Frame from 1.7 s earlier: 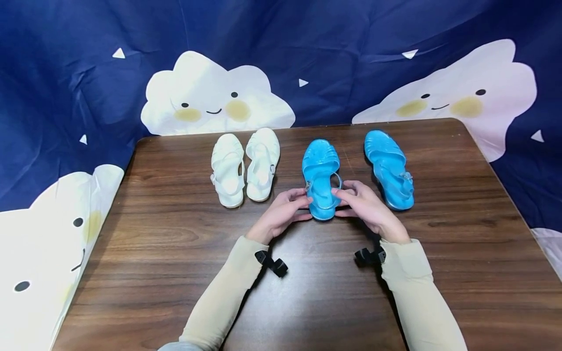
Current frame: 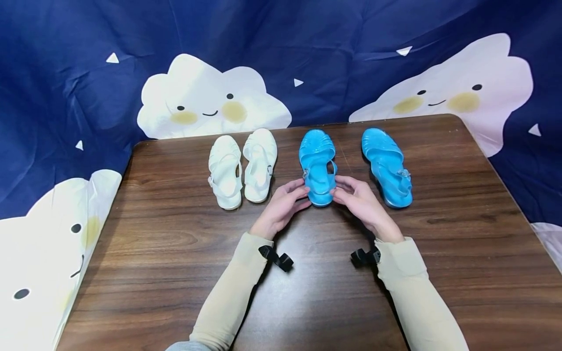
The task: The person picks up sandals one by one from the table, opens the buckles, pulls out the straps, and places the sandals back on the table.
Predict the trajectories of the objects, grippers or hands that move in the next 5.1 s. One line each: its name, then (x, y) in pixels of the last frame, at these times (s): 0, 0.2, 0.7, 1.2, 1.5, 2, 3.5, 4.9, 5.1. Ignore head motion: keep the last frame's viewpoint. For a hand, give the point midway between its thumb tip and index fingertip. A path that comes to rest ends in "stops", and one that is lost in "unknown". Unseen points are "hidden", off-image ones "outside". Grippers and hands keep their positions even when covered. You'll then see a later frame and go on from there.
left hand: (313, 184) (313, 185) (309, 179) (336, 167) (375, 187) (383, 184) (393, 181) (392, 175) (392, 175)
right hand: (339, 183) (340, 183) (350, 176) (406, 156) (420, 161) (416, 173) (410, 176) (414, 169) (413, 169)

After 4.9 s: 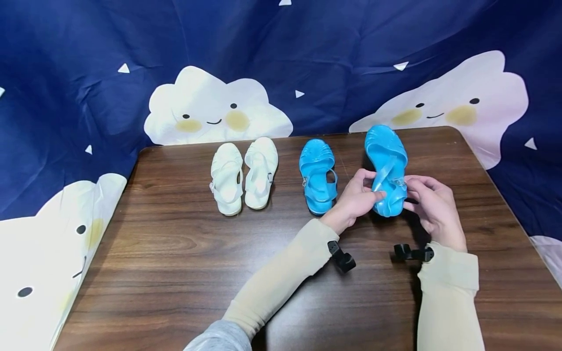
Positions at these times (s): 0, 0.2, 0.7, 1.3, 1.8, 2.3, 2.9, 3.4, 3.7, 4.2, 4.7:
blue jelly sandal: (388, 171) (390, 170) (382, 168) (354, 173) (320, 193) (296, 214) (293, 239) (291, 245) stops
left hand: (388, 184) (388, 184) (376, 188) (344, 187) (313, 195) (293, 218) (286, 242) stops
right hand: (410, 179) (409, 178) (398, 179) (373, 188) (342, 204) (321, 225) (316, 250) stops

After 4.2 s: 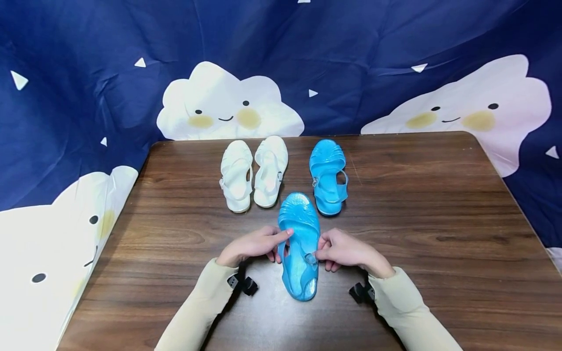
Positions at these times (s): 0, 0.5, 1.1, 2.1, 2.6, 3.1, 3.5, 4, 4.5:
left hand: (297, 240) (297, 242) (296, 242) (311, 268) (314, 270) stops

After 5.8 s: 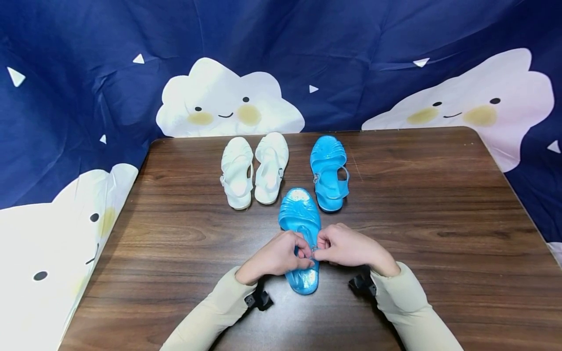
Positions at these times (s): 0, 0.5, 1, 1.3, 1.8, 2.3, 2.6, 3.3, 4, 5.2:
left hand: (317, 263) (316, 263) (316, 264) (316, 264) (314, 260) (320, 252) (321, 254) (322, 253) (310, 245) (316, 242)

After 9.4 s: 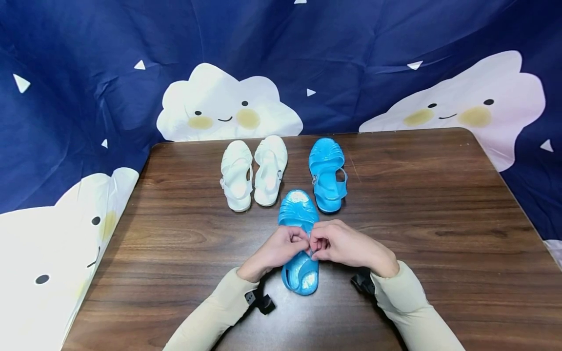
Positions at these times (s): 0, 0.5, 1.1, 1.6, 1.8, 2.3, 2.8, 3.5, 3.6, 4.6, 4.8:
left hand: (316, 245) (315, 244) (309, 234) (307, 233) (307, 232) (306, 233) (305, 236) (309, 244) (309, 245) (309, 242) (305, 235)
right hand: (320, 255) (320, 256) (321, 256) (321, 256) (321, 255) (320, 255) (318, 253) (318, 254) (318, 254) (317, 251) (318, 242)

